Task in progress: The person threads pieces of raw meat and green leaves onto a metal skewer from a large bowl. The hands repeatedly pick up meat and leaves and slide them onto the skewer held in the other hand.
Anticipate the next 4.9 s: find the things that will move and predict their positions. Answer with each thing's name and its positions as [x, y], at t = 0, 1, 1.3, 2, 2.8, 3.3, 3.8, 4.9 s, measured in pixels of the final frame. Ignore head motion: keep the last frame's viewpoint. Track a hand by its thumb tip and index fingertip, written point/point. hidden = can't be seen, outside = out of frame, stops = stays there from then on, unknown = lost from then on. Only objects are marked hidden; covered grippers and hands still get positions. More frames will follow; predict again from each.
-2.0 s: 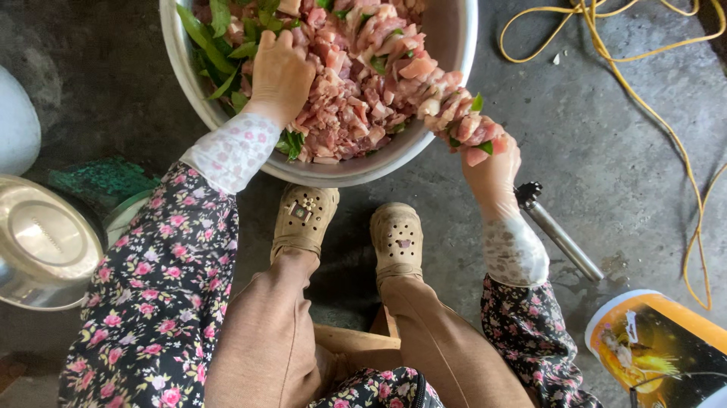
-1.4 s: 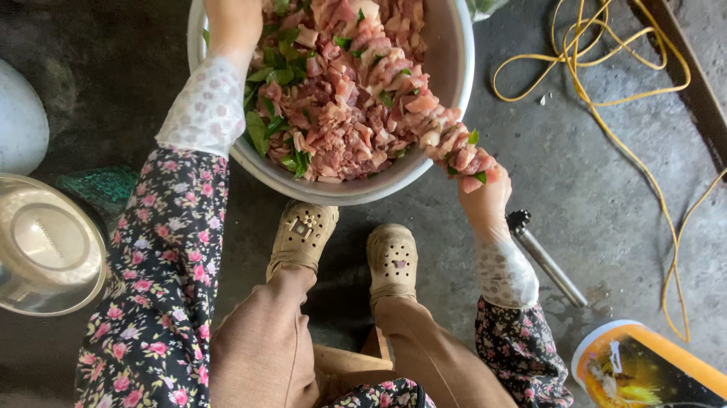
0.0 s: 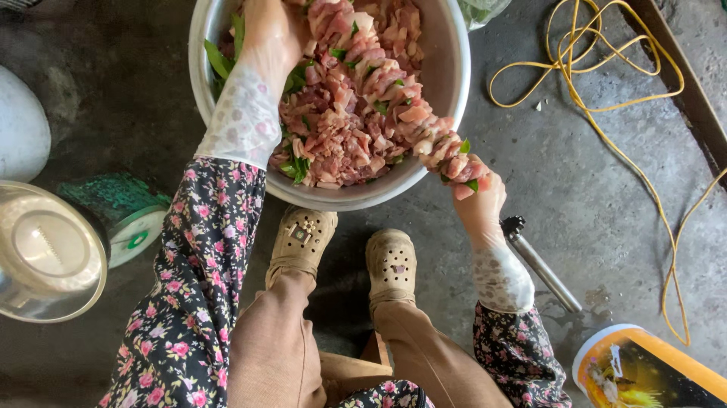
pronged metal skewer loaded with meat and leaves: [418, 125] [420, 124] [426, 122] [433, 117] [418, 122] [420, 122] [420, 121] [403, 124]
right hand: [452, 172]/[459, 162] [459, 172]/[462, 158] [464, 169]/[464, 162] [472, 162]/[476, 164] [453, 173]/[458, 168] [450, 173]/[454, 167] [451, 173]/[455, 163] [450, 183]/[453, 162]

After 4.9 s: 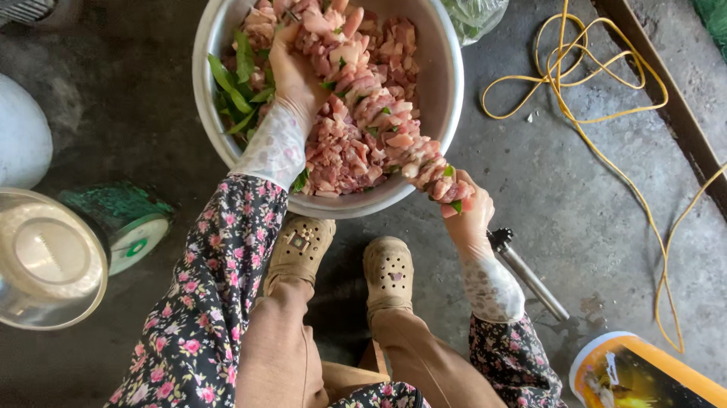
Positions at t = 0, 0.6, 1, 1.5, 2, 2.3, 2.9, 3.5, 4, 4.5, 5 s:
pronged metal skewer loaded with meat and leaves: [400, 141] [439, 138] [439, 143] [442, 136] [442, 138] [442, 137] [440, 136] [429, 140] [424, 130] [421, 138] [439, 136]
left hand: [298, 27]/[325, 14] [354, 154]/[366, 151] [370, 152]/[367, 116] [309, 100]/[310, 86] [276, 139]/[269, 135] [269, 141]/[268, 137] [295, 141]/[289, 135] [325, 128]/[324, 113] [311, 183]/[308, 155] [313, 325]/[308, 292] [310, 72]/[316, 60]
right hand: [447, 196]/[449, 176] [472, 170]/[478, 172] [473, 168]/[477, 171] [473, 167]/[479, 170] [478, 164]/[478, 171] [473, 167]/[475, 172] [465, 169]/[476, 172] [458, 175]/[469, 175] [456, 177]/[462, 172] [455, 181]/[459, 173] [469, 172]/[475, 176]

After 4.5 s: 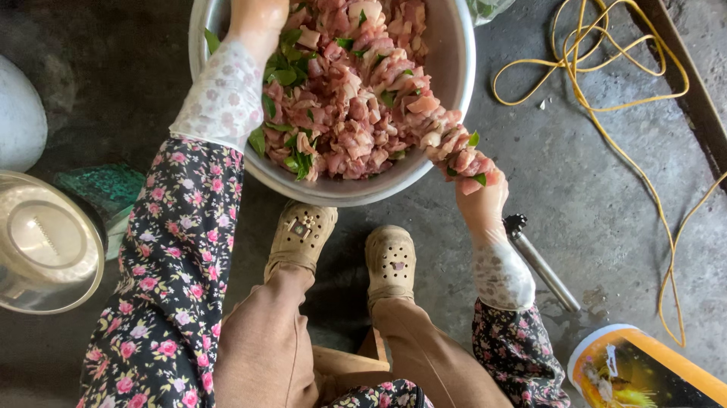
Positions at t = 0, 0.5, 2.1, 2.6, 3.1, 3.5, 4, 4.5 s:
pronged metal skewer loaded with meat and leaves: [425, 118] [444, 116] [428, 121] [424, 122] [424, 122] [418, 126] [409, 120] [437, 114]
left hand: [305, 309]/[301, 276] [308, 40]/[315, 25] outside outside outside outside [324, 204]/[330, 178] [307, 290]/[305, 262]
right hand: [458, 165]/[463, 157] [473, 156]/[479, 161] [464, 170]/[463, 163] [458, 174]/[462, 163] [457, 174]/[464, 159] [452, 174]/[461, 166] [447, 189]/[458, 163] [473, 159]/[474, 162]

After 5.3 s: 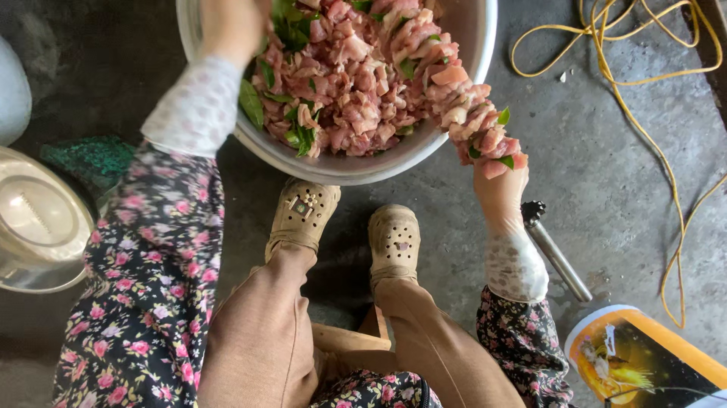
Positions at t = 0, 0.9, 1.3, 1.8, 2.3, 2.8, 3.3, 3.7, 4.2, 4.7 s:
pronged metal skewer loaded with meat and leaves: [454, 100] [452, 99] [448, 104] [449, 102] [449, 96] [448, 95] [448, 91] [460, 74] [441, 75] [432, 109]
pale pink piece of raw meat: hidden hidden hidden hidden hidden [351, 103] [342, 53] [294, 12] outside outside
right hand: [478, 144]/[485, 145] [480, 141]/[477, 140] [475, 142]/[479, 136] [473, 143]/[475, 136] [480, 137]/[484, 137] [478, 134]/[486, 138] [484, 132]/[487, 136] [487, 130]/[496, 113] [486, 142]/[487, 143] [467, 164]/[472, 153]

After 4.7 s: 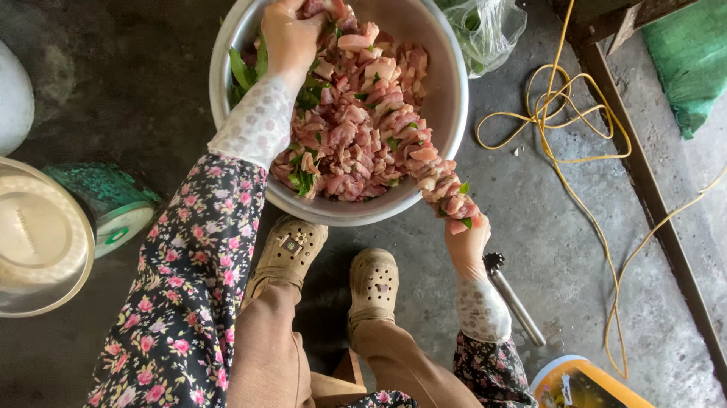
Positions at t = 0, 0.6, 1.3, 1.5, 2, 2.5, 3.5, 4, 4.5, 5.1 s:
pronged metal skewer loaded with meat and leaves: [420, 161] [419, 163] [411, 162] [409, 160] [411, 151] [417, 151] [493, 147] [431, 163] [448, 146] [450, 158]
pale pink piece of raw meat: [318, 8] [333, 17] [326, 20] [328, 20] hidden hidden hidden hidden hidden hidden
left hand: [322, 14]/outside [319, 39]/[328, 9] [316, 11]/[335, 10] [315, 18]/[335, 15] [355, 52]/[362, 47] [376, 57]/[400, 70] [386, 138]/[384, 121] [398, 86]/[409, 71] [409, 105]/[418, 103] [332, 144]/[340, 137]
right hand: [449, 210]/[453, 201] [446, 209]/[454, 194] [443, 208]/[449, 198] [442, 207]/[448, 196] [446, 209]/[446, 195] [446, 205]/[445, 199] [554, 207]/[532, 212] [461, 182]/[447, 185] [477, 168]/[481, 164] [497, 181]/[486, 189]

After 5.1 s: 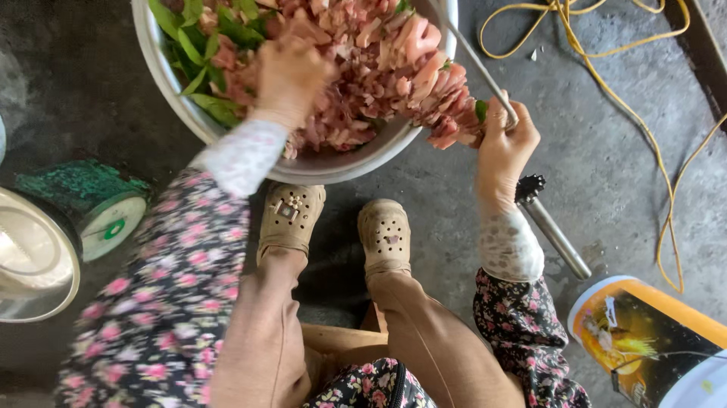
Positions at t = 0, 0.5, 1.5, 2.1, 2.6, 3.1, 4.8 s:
pronged metal skewer loaded with meat and leaves: [437, 79] [437, 75] [433, 80] [439, 85] [427, 82] [423, 81] [407, 100]
reddish strip of raw meat: hidden hidden hidden hidden [298, 44] outside [330, 28]
left hand: [309, 92]/[316, 81] [373, 99]/[380, 76] [317, 122]/[333, 83] [321, 119]/[322, 122] [295, 42]/[290, 39] outside [328, 35]/[331, 22]
right hand: [497, 97]/[486, 109] [498, 95]/[489, 110] [477, 95]/[473, 100] [488, 95]/[478, 104] [487, 106]/[480, 113] [496, 108]/[479, 117] [425, 134]/[437, 127]

